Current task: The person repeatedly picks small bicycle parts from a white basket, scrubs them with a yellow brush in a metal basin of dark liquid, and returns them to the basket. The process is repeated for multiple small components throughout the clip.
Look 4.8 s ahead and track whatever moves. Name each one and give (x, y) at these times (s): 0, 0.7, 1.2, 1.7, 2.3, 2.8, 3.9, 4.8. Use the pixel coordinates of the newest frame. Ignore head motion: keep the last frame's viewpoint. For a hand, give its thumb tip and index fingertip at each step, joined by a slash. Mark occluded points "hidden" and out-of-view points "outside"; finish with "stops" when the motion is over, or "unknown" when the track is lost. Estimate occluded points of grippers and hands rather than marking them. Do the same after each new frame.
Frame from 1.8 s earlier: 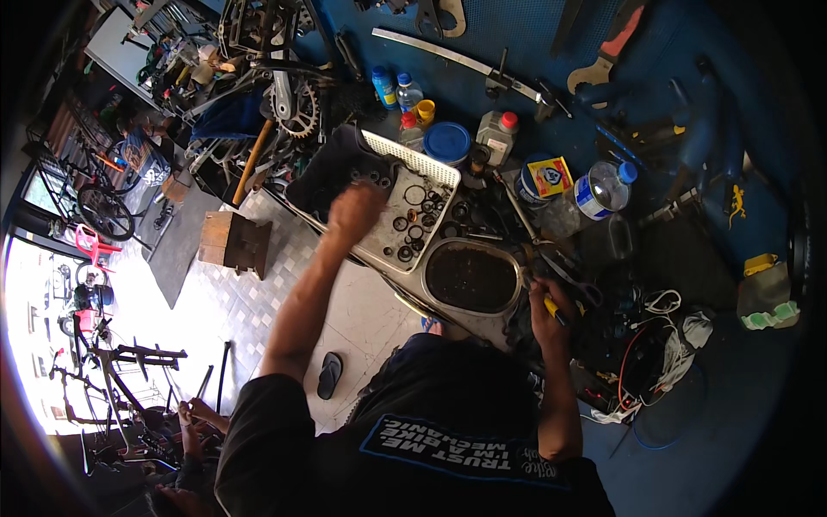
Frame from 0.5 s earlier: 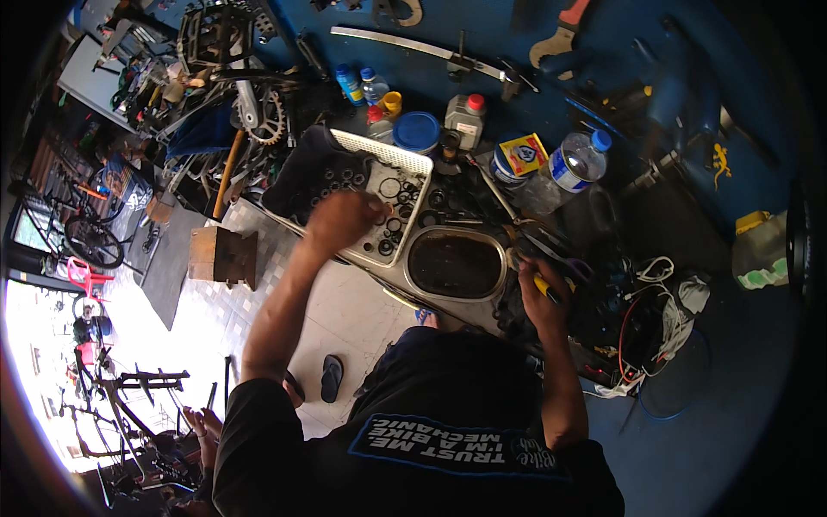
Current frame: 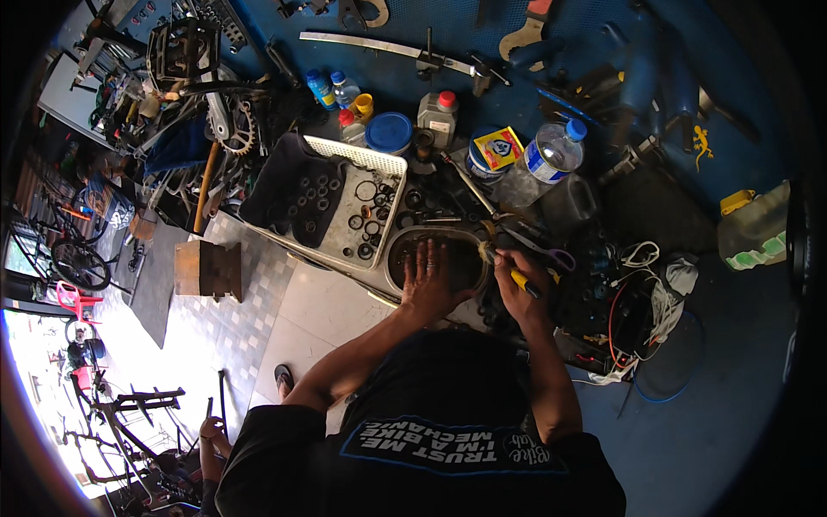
yellow-handled brush: (517, 277) (514, 278) (499, 276) (482, 264) (480, 263) (489, 269) (488, 264) (477, 275)
small red ring: hidden hidden (433, 290) (428, 255) (433, 245) (435, 244) (439, 245) (441, 253)
left hand: (473, 294)/(441, 245) (458, 316)/(466, 280) (435, 295)/(438, 291) (426, 258)/(430, 253) (432, 243)/(432, 236) (432, 242)/(436, 235) (432, 249)/(428, 227) (435, 249)/(442, 242)
right hand: (497, 260)/(500, 255) (493, 262)/(495, 257) (480, 268)/(485, 260) (455, 256)/(461, 257) (457, 250)/(461, 251) (467, 261)/(470, 257) (463, 254)/(467, 251) (464, 274)/(467, 264)

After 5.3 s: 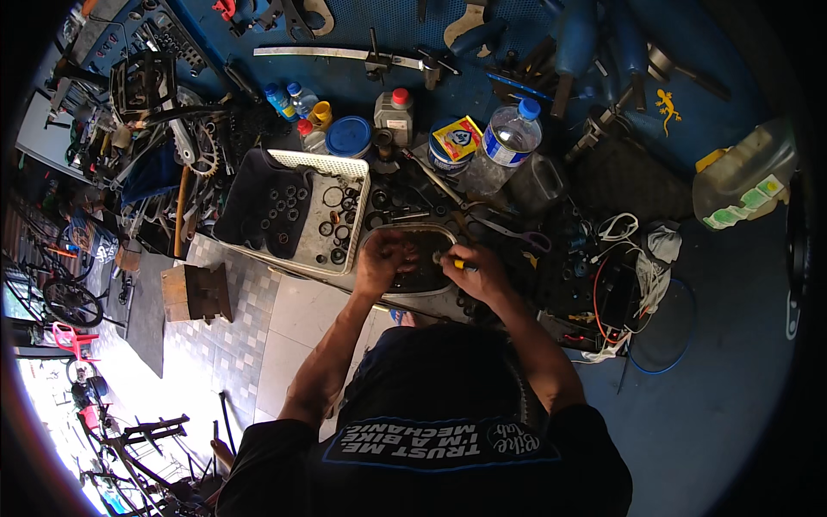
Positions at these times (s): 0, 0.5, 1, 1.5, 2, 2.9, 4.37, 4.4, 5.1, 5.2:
yellow-handled brush: (456, 264) (440, 253) (458, 252) (459, 254) (455, 253) (438, 250) (498, 259) (498, 259) (492, 243) (492, 243)
small red ring: (413, 255) (403, 242) (410, 235) (416, 234) (413, 233) (397, 236) (356, 228) (337, 219) (283, 234) (283, 234)
left hand: (403, 248)/(403, 234) (402, 248)/(399, 230) (401, 238)/(401, 226) (405, 240)/(410, 229) (408, 243)/(413, 233) (400, 246)/(397, 225) (365, 238)/(366, 229) (347, 229)/(348, 221) (393, 256)/(392, 245) (421, 277)/(411, 252)
right hand: (441, 264)/(449, 257) (416, 248)/(422, 244) (437, 243)/(441, 243) (433, 242)/(436, 243) (428, 241)/(432, 237) (415, 243)/(419, 240) (473, 245)/(476, 245) (474, 245)/(477, 245) (470, 229)/(473, 231) (470, 228)/(473, 228)

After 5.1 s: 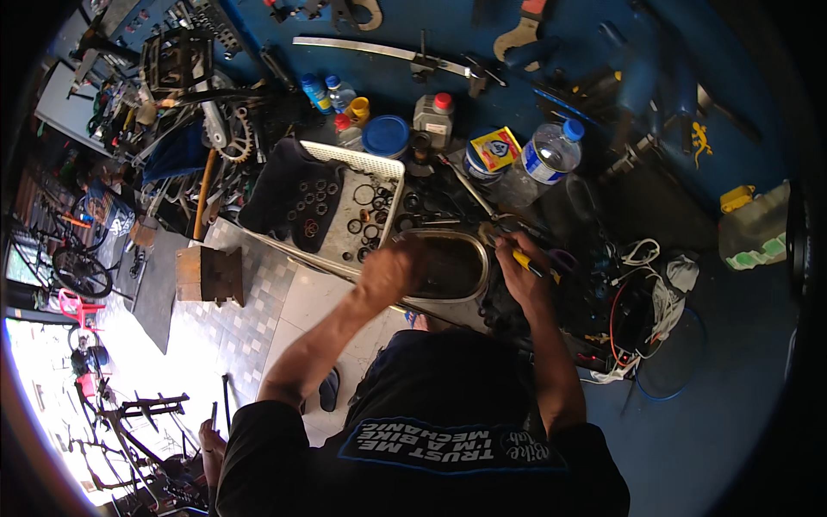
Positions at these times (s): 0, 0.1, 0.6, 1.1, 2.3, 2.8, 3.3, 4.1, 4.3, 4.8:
yellow-handled brush: (519, 257) (520, 257) (516, 266) (513, 266) (478, 265) (479, 279) (478, 261) (479, 276) (485, 265) (500, 267)
left hand: (420, 260)/(419, 248) (445, 283)/(438, 257) (487, 310)/(479, 263) (434, 313)/(443, 297) (426, 253)/(432, 235) (426, 261)/(433, 253) (432, 258)/(434, 236) (431, 255)/(435, 245) (435, 259)/(437, 240) (438, 247)/(440, 229)
right hand: (499, 241)/(502, 243) (500, 240)/(503, 240) (493, 248)/(495, 248) (491, 251)/(492, 249) (454, 253)/(461, 253) (467, 272)/(477, 270) (457, 252)/(462, 254) (467, 274)/(471, 264) (459, 263)/(464, 256) (480, 258)/(480, 260)

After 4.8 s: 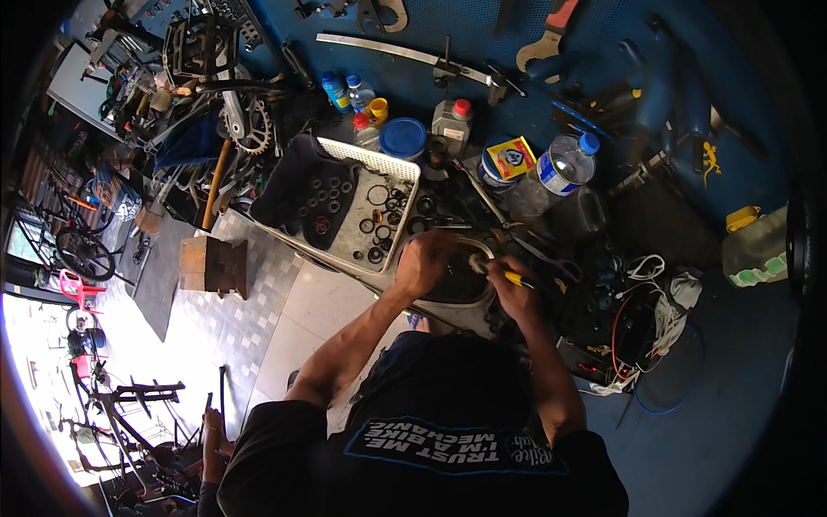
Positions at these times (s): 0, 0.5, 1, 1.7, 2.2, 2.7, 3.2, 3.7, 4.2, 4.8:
small dark metal ring: (454, 243) (440, 249) (299, 207) hidden hidden hidden hidden hidden hidden hidden
left hand: (449, 251)/(453, 234) (439, 262)/(448, 256) (309, 212)/(311, 213) (450, 204)/(458, 197) (475, 281)/(469, 251) (471, 323)/(479, 286) (440, 309)/(423, 266) (440, 319)/(434, 311) (469, 313)/(455, 260) (480, 326)/(481, 286)

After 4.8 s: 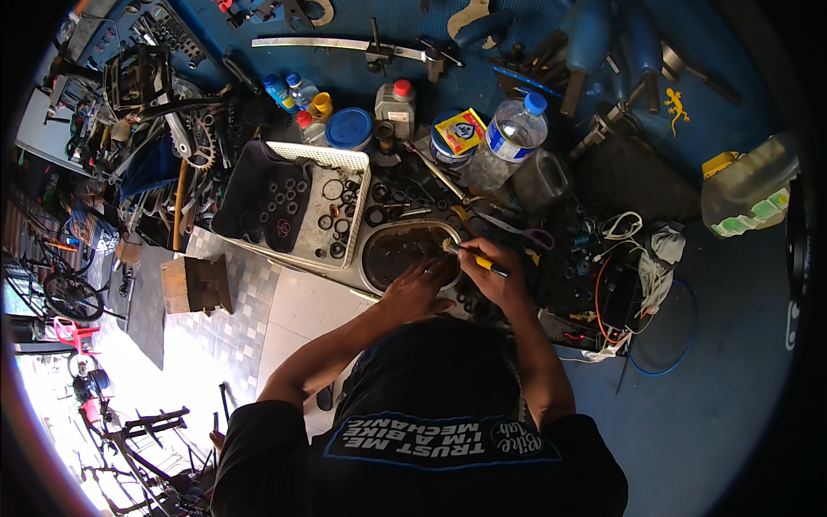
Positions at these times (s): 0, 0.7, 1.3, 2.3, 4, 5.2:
left hand: (455, 307)/(451, 267) (420, 292)/(427, 276) (432, 291)/(438, 272) (417, 306)/(431, 281) (409, 293)/(416, 288) (365, 256)/(370, 231)

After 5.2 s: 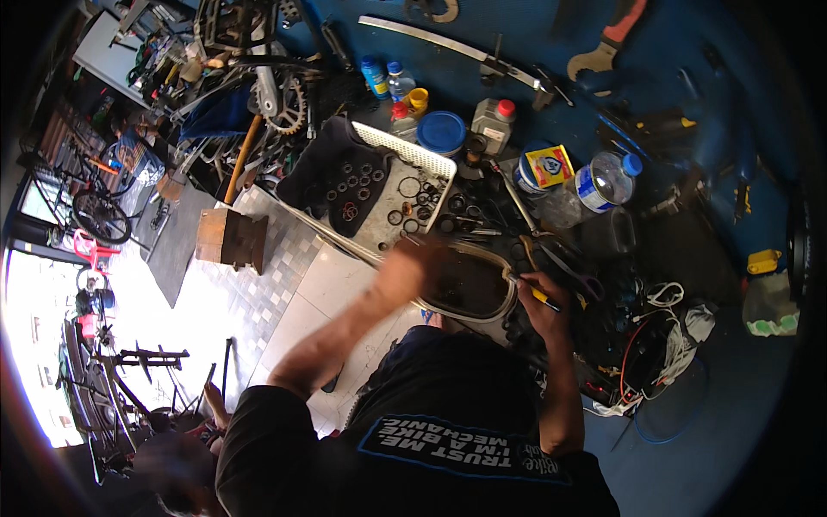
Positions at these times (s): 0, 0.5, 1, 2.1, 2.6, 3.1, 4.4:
yellow-handled brush: (536, 293) (538, 294) (534, 294) (526, 276) (533, 290) (539, 290) (546, 294)
left hand: (426, 261)/(438, 239) (465, 327)/(467, 292) (441, 319)/(446, 310) (460, 307)/(466, 293) (459, 301)/(460, 301) (390, 195)/(394, 188) (468, 320)/(475, 281)
right hand: (519, 283)/(523, 279) (520, 283)/(524, 278) (516, 285)/(521, 281) (504, 275)/(510, 270) (513, 284)/(518, 280) (520, 284)/(525, 278) (527, 284)/(531, 280)

